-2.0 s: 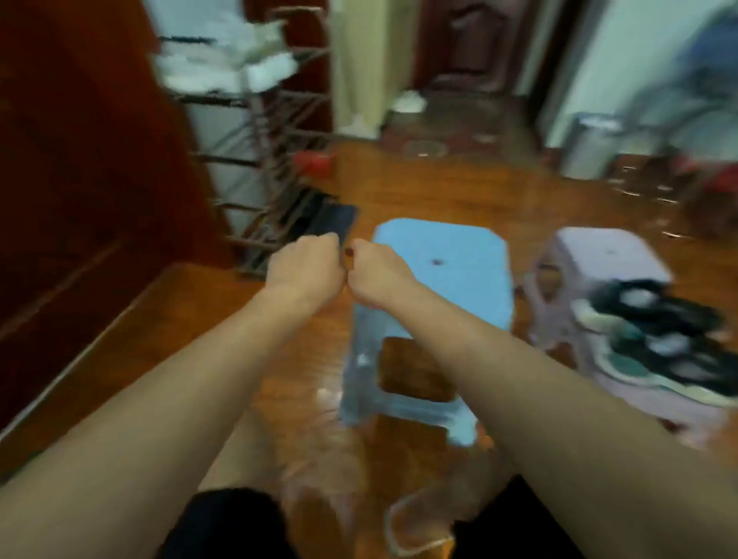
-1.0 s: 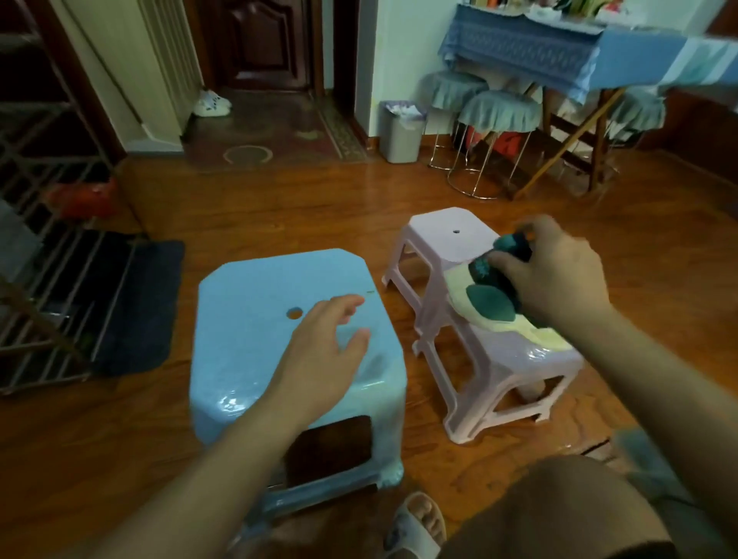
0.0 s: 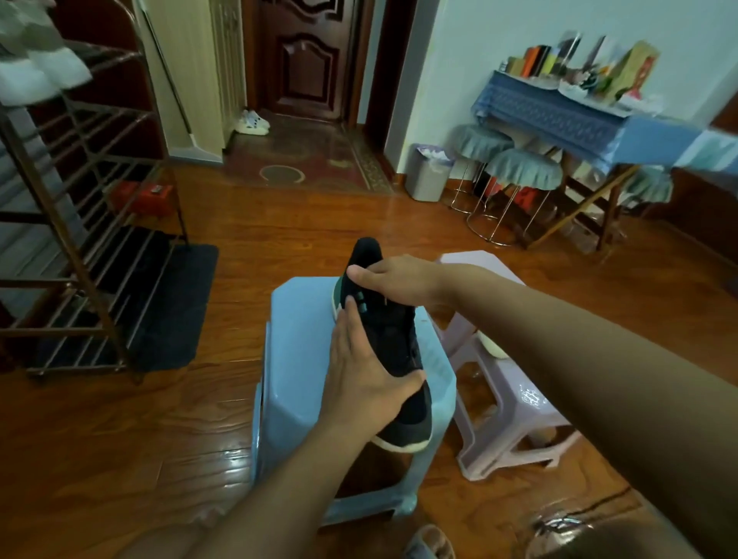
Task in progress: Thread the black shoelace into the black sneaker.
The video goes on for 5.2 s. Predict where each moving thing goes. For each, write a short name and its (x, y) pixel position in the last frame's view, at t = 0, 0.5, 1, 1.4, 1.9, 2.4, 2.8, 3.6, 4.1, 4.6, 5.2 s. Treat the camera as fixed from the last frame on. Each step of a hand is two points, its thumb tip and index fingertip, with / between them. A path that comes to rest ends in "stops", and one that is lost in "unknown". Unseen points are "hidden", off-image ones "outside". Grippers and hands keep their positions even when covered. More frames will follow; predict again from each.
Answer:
black shoelace: hidden outside outside outside outside outside outside outside outside outside (647, 339)
left hand: (427, 368)/(347, 290) (611, 439)/(611, 392) outside outside outside outside outside outside outside outside outside
right hand: (345, 266)/(369, 298) (639, 425)/(619, 414) outside outside outside outside outside outside outside outside outside

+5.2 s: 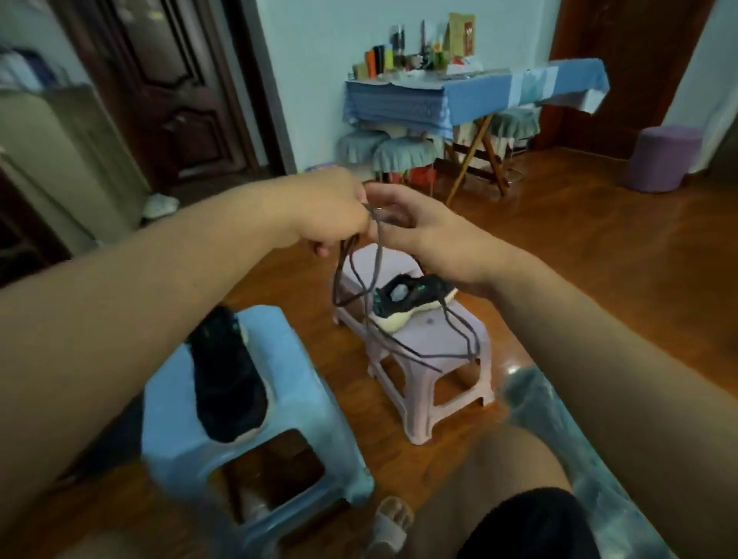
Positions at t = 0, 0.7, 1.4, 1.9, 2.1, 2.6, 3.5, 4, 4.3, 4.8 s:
black sneaker: (226, 375) (226, 375) (226, 375) (226, 375) (226, 375) (226, 375) (212, 362) (207, 361) (206, 364) (199, 365)
black shoelace: (371, 288) (226, 416) (175, 415) (145, 375) (182, 406) (254, 465) (270, 457) (263, 468) (207, 488) (204, 486)
left hand: (362, 229)/(361, 234) (141, 293)/(118, 315) (27, 412)/(41, 403) (133, 387)/(119, 400) (176, 422)/(167, 439) (233, 472)/(241, 494) (235, 376)/(230, 345) (235, 376)/(230, 346) (237, 377)/(214, 348) (236, 379)/(217, 346)
right hand: (367, 232)/(360, 198) (169, 297)/(160, 322) (260, 318)/(250, 323) (248, 301)/(242, 304) (271, 261)/(247, 272) (286, 294)/(275, 294) (245, 370)/(249, 381) (251, 364)/(254, 373) (238, 361)/(246, 361) (241, 334)/(247, 341)

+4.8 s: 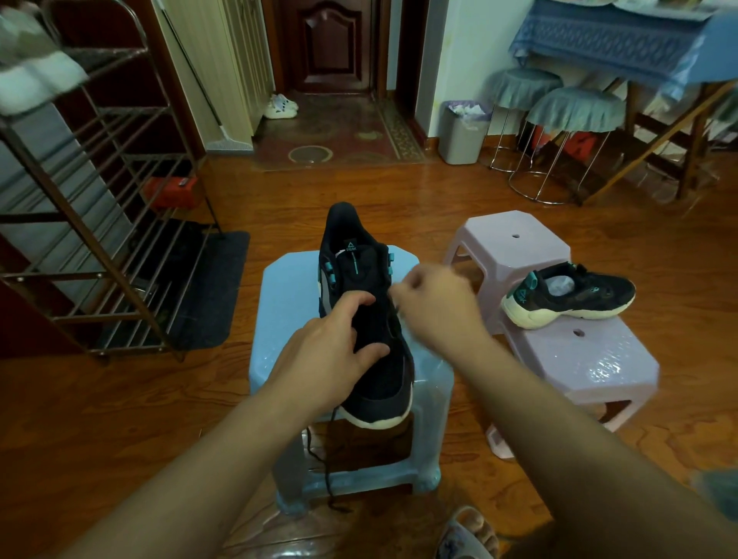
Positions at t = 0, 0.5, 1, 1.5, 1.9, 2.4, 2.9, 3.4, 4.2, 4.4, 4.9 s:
black sneaker: (366, 313) (339, 319) stops
black shoelace: (323, 455) (340, 372) (281, 430) (339, 382) (340, 358) (279, 385) (292, 343) (280, 280) (267, 290) stops
left hand: (387, 340)/(374, 288) (345, 291)/(360, 301) (335, 341)/(332, 336) (358, 385)/(353, 412) (248, 355)/(254, 395) (220, 257)/(233, 277) (266, 270)/(284, 269) (154, 234)/(167, 229) (324, 321)/(328, 326) (323, 345)/(325, 359) (342, 330)/(337, 347)
right hand: (402, 282)/(406, 295) (380, 265)/(366, 259) (312, 376)/(291, 376) (349, 359)/(339, 306) (478, 350)/(466, 371) (379, 147)/(386, 126) (288, 370)/(271, 361) (394, 302)/(375, 313) (344, 300)/(339, 309) (391, 272)/(384, 280) (375, 291)/(366, 298)

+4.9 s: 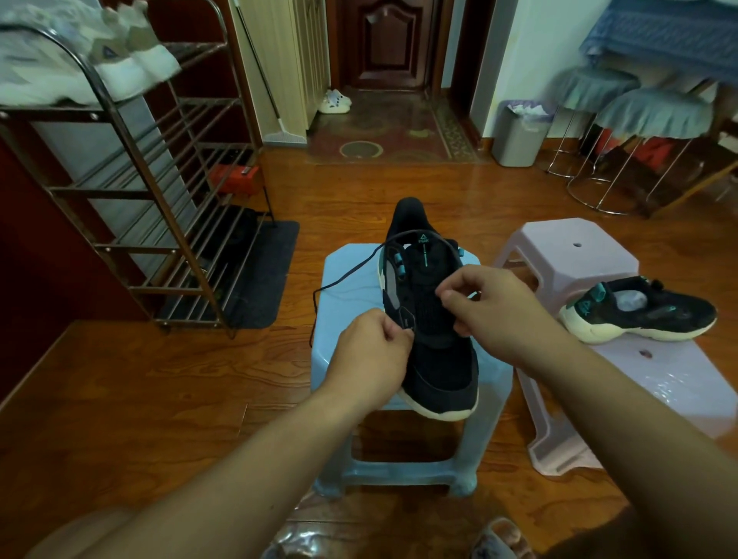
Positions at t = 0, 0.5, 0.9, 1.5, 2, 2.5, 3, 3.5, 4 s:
black shoelace: (340, 280) (341, 281) (342, 279) (369, 374) (401, 335) (408, 333) (416, 329) (418, 297) (419, 278)
left hand: (409, 322)/(403, 338) (409, 318)/(405, 333) (410, 308)/(404, 322) (398, 238)/(401, 247) (379, 241)/(384, 245) (380, 246)/(391, 244) (403, 245)/(418, 242) (418, 99)/(434, 88) (426, 96)/(448, 89)
right hand: (447, 287)/(438, 293) (441, 296)/(433, 302) (437, 298)/(431, 306) (520, 266)/(501, 261) (459, 263)/(475, 285) (447, 301)/(445, 299) (504, 209)/(487, 199) (490, 175)/(471, 176) (492, 93)/(472, 118)

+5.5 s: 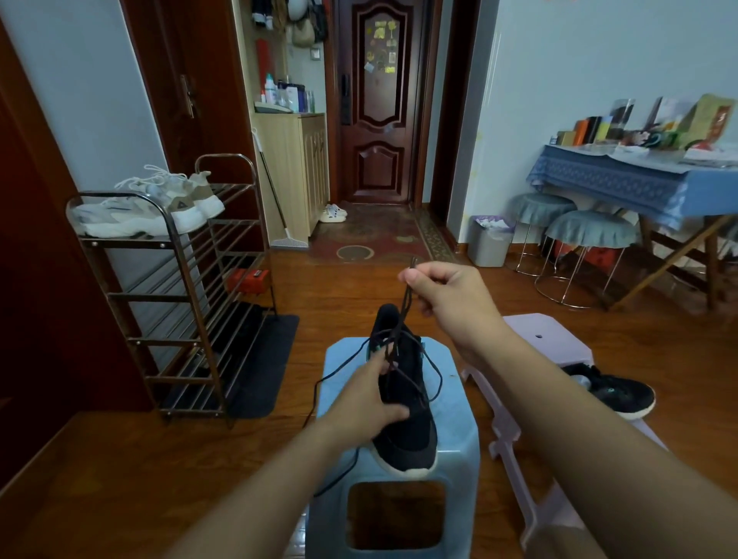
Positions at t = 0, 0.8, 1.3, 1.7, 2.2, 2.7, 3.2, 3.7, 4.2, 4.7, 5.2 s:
black shoelace: (394, 346) (431, 231) (431, 203) (430, 193) (410, 276) (407, 331) (406, 301) (444, 347) (437, 323) (426, 310) (431, 419)
left hand: (409, 407)/(405, 340) (432, 397)/(410, 336) (424, 196)/(450, 207) (432, 194)/(448, 208) (420, 186)/(434, 195) (426, 434)/(429, 429) (414, 432)/(430, 427) (390, 382)/(394, 379) (415, 408)/(417, 364) (412, 403)/(415, 369) (384, 402)/(386, 397)
right hand: (408, 271)/(399, 279) outside/(452, 0) outside/(429, 10) outside/(422, 2) (395, 303)/(401, 316) (407, 267)/(405, 284) (400, 218)/(396, 238) (442, 276)/(444, 291) (463, 252)/(462, 266) (430, 221)/(424, 241) (476, 414)/(494, 432)

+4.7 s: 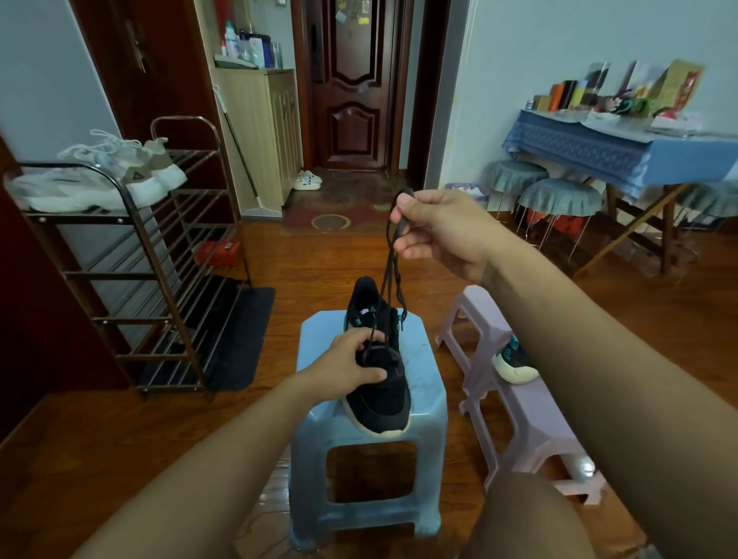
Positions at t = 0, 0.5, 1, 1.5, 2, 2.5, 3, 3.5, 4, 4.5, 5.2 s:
black shoelace: (392, 288) (399, 388) (378, 418) (379, 378) (393, 278) (378, 276) (380, 310) (377, 298) (405, 264) (431, 125) (418, 322)
left hand: (382, 374)/(386, 342) (356, 374)/(357, 369) (342, 413)/(370, 399) (352, 423)/(371, 387) (349, 407)/(373, 398) (378, 276)/(377, 299) (375, 246)/(376, 266) (377, 250)/(382, 275) (321, 45)/(339, 63) outside (345, 115)/(332, 147)
right hand: (396, 199)/(390, 220) (439, 383)/(456, 397) (360, 368)/(382, 382) (370, 327)/(378, 334) (395, 155)/(382, 172) (393, 156)/(405, 176) (358, 397)/(398, 353) (372, 321)/(371, 311) (413, 60)/(397, 78) outside (463, 130)/(455, 131)

